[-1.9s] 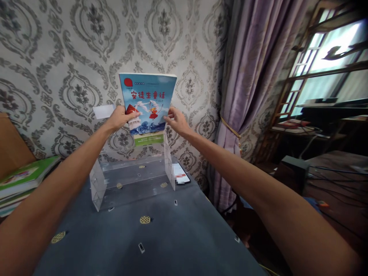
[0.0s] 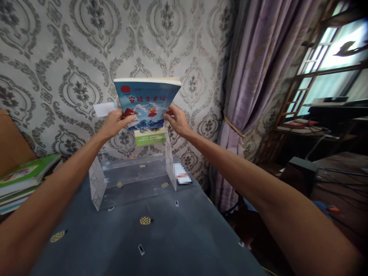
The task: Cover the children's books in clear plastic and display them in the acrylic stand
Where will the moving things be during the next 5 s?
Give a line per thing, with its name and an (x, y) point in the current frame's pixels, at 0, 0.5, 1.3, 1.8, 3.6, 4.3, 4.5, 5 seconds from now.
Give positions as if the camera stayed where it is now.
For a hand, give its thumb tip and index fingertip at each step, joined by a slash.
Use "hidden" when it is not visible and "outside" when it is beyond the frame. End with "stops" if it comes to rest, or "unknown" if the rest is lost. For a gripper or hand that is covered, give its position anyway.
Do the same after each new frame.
blue fairy tale book: (148, 113) (151, 113) (146, 113) (147, 119) stops
right hand: (164, 115)/(164, 113) (167, 118)/(166, 117) (165, 121)/(162, 120) (165, 123)/(164, 118) unknown

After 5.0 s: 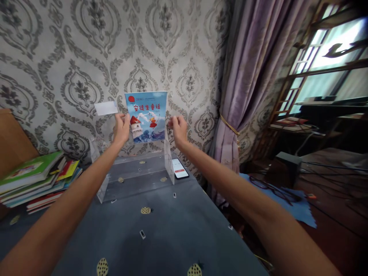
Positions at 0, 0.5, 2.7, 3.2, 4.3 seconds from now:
left hand: (128, 113)/(126, 116) (125, 200)/(130, 194) (69, 210)/(70, 211) (44, 189)/(42, 181) (36, 174)/(32, 170)
right hand: (173, 114)/(170, 121) (126, 214)/(128, 223) (123, 224)/(124, 230) stops

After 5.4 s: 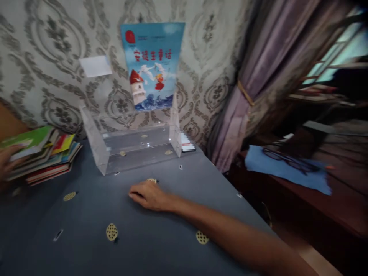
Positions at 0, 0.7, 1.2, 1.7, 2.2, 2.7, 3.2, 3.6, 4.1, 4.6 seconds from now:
green children's book: hidden hidden (27, 160) (40, 182) (66, 209) (67, 225) (84, 248) (124, 233) (137, 228) (138, 228)
right hand: (131, 196)/(132, 200) (130, 196)/(132, 198) (132, 193)/(136, 199) (131, 193)/(134, 200) (131, 194)/(132, 200) (131, 194)/(135, 201) (133, 191)/(134, 196) (134, 185)/(134, 189) (135, 193)/(133, 193) (109, 206)/(109, 191)

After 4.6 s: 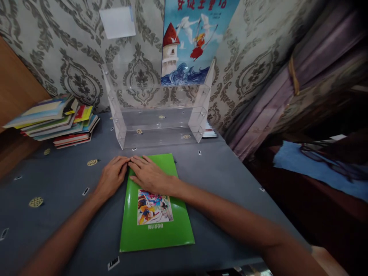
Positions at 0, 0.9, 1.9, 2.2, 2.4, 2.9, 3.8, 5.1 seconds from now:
green children's book: (154, 201) (155, 201) (153, 191) (154, 192) (153, 192) (153, 192) (153, 191) (155, 185)
left hand: (126, 164)/(132, 162) (134, 167)/(134, 162) (145, 159)/(147, 154) (145, 159)/(148, 154) (146, 159)/(151, 154) (167, 157)/(172, 151) (168, 166)/(178, 164) (184, 226)/(192, 204)
right hand: (128, 178)/(127, 165) (160, 178)/(154, 166) (165, 165)/(160, 155) (170, 161)/(163, 153) (173, 156)/(167, 144) (177, 148)/(172, 137) (175, 149)/(170, 139) (174, 151)/(170, 141)

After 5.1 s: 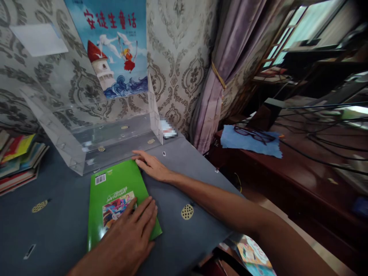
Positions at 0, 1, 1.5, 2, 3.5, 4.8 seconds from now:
green children's book: (118, 205) (118, 200) (117, 198) (121, 200) (118, 199) (116, 201)
left hand: (155, 237)/(160, 210) (151, 221)/(161, 206) (146, 225)/(161, 214) (115, 194)/(122, 187) (78, 266)/(95, 245) (152, 234)/(164, 218)
right hand: (135, 161)/(130, 152) (134, 173)/(128, 167) (133, 184)/(129, 173) stops

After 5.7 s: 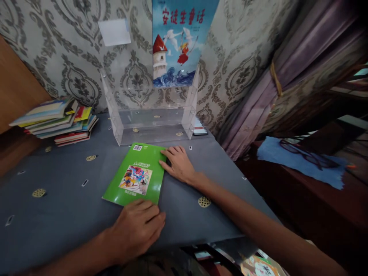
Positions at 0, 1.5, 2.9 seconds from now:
green children's book: (137, 176) (137, 160) (134, 159)
left hand: (163, 219)/(168, 218) (122, 155)/(124, 148) (129, 182)/(141, 172)
right hand: (159, 161)/(160, 153) (121, 160)/(123, 150) (153, 153)/(154, 143)

